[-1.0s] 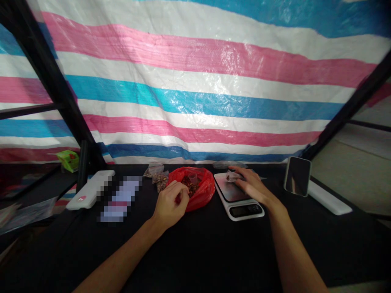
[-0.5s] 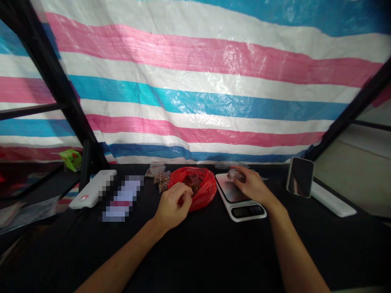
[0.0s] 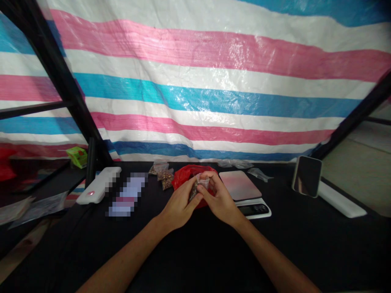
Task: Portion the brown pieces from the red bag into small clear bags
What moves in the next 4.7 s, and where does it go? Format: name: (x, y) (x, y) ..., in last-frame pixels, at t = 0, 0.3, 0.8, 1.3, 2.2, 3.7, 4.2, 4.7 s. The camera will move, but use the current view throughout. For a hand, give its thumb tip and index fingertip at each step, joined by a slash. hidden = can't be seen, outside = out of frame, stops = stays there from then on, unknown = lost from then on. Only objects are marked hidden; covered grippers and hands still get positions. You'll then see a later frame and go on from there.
small clear zip bag: (199, 186) (199, 184) (196, 187) (196, 190) (197, 192) (165, 178) hidden hidden
left hand: (201, 194)/(202, 177) (198, 190)/(202, 176) (193, 183)/(196, 188) (196, 182)/(198, 186) (198, 186)/(201, 186) (158, 170)/(157, 164) (169, 175)/(171, 172) (171, 176)/(175, 172)
right hand: (199, 186)/(200, 179) (205, 179)/(205, 178) (202, 182)/(205, 177) (202, 181)/(205, 173) (200, 183)/(205, 171) (201, 186)/(200, 189) (225, 165)/(222, 162) (225, 158)/(224, 155)

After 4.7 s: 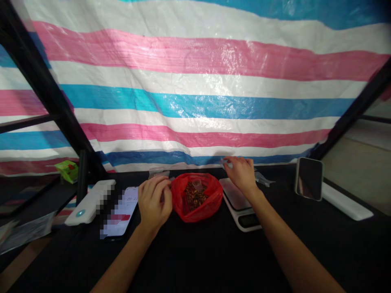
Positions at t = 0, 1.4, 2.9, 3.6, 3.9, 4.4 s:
small clear zip bag: (227, 164) (198, 207) (186, 196) (189, 196) (187, 193) (187, 193)
small clear plastic scoop cup: (197, 186) (199, 185) (207, 195) (211, 195) (205, 195) (200, 200)
left hand: (169, 188)/(173, 183) (199, 209)/(199, 209) (192, 203)/(187, 195) (190, 205)/(190, 197) (192, 201)/(190, 194) (195, 199)/(190, 193)
right hand: (224, 164)/(223, 161) (200, 187)/(198, 180) (209, 200)/(204, 193) (217, 201)/(210, 196) (204, 203)/(201, 196) (203, 208)/(196, 201)

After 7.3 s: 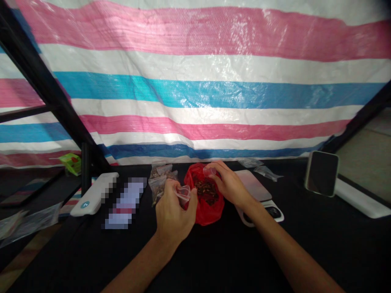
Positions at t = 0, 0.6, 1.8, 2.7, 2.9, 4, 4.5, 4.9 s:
small clear zip bag: (183, 195) (180, 186) (176, 185) (179, 185) (176, 183) stops
small clear plastic scoop cup: (210, 173) (209, 175) (212, 188) (204, 187) (203, 187) (204, 188) (205, 187) (208, 185)
left hand: (192, 190)/(183, 189) (184, 194)/(182, 182) (182, 189)/(178, 181) (185, 189)/(184, 182) (186, 183)/(183, 180) (191, 184)/(188, 182) (192, 187)/(188, 181) (188, 184)/(181, 176)
right hand: (212, 174)/(205, 169) (219, 180)/(203, 175) (212, 195)/(211, 187) (203, 192)/(202, 185) (203, 192)/(202, 185) (203, 192)/(201, 184) (203, 192)/(203, 187) (204, 190)/(205, 185)

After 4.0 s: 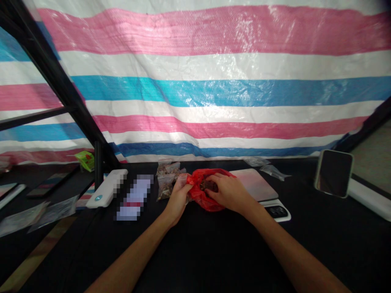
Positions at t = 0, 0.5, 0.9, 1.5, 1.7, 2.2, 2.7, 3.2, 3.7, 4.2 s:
small clear zip bag: (183, 179) (183, 179) (181, 178) (189, 185) (191, 187) (191, 190) (190, 190) (194, 200) (199, 200) (193, 191)
small clear plastic scoop cup: (209, 186) (210, 184) (213, 183) (204, 179) (202, 184) (197, 187) (196, 187) (215, 176) (218, 186) (208, 190)
left hand: (196, 181)/(193, 179) (197, 184)/(193, 178) (193, 181)/(187, 173) (197, 185)/(193, 181) (199, 190)/(195, 182) (199, 191)/(196, 185) (197, 188)/(195, 187) (203, 193)/(198, 199) (199, 197)/(199, 197) (195, 193)/(193, 190)
right hand: (208, 189)/(206, 182) (208, 189)/(208, 184) (209, 187)/(209, 182) (206, 186)/(202, 179) (203, 191)/(196, 182) (200, 192)/(193, 184) (202, 188)/(194, 182) (220, 178)/(212, 173) (224, 189)/(216, 186) (212, 195)/(208, 186)

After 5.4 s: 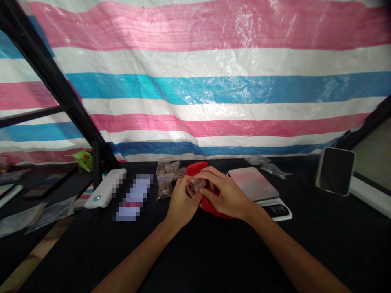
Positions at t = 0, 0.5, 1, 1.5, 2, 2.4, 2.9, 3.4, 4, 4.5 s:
small clear zip bag: (191, 190) (191, 189) (187, 187) (183, 183) (189, 185) (192, 187) (191, 187) (199, 190) (199, 190) (203, 185)
small clear plastic scoop cup: (198, 185) (201, 174) (209, 182) (205, 188) (205, 177) (204, 180) (200, 187) (215, 180) hidden hidden
left hand: (201, 188)/(198, 184) (201, 186)/(197, 186) (194, 187)/(186, 183) (192, 188)/(186, 180) (194, 185)/(193, 185) (198, 185)/(198, 183) (198, 191)/(191, 176) (198, 192)/(203, 184) (206, 195)/(202, 174) (206, 193)/(211, 181)
right hand: (204, 188)/(194, 180) (211, 181)/(198, 171) (212, 185)/(206, 177) (206, 190)/(201, 182) (211, 182)/(204, 174) (210, 183)/(203, 177) (201, 193)/(198, 187) (216, 172)/(214, 178) (210, 181)/(206, 183) (205, 184)/(200, 170)

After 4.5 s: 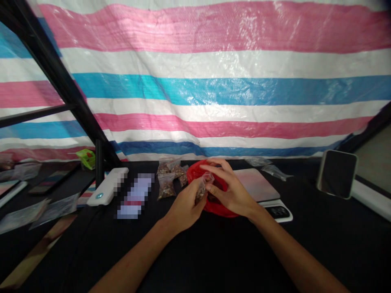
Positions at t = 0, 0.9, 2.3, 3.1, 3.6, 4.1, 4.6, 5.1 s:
small clear zip bag: (204, 184) (246, 171) (254, 182) (221, 188) (228, 182) (248, 177) (253, 181) (253, 181)
left hand: (207, 192)/(212, 181) (202, 190)/(201, 177) (182, 176)/(188, 178) (183, 176)/(190, 181) (183, 176)/(190, 182) (185, 178)/(191, 185) stops
right hand: (207, 183)/(201, 170) (244, 175)/(235, 168) (254, 193)/(249, 176) (218, 192)/(217, 191) (225, 185)/(222, 185) (249, 180)/(241, 163) (262, 173)/(252, 163) (268, 168)/(261, 162)

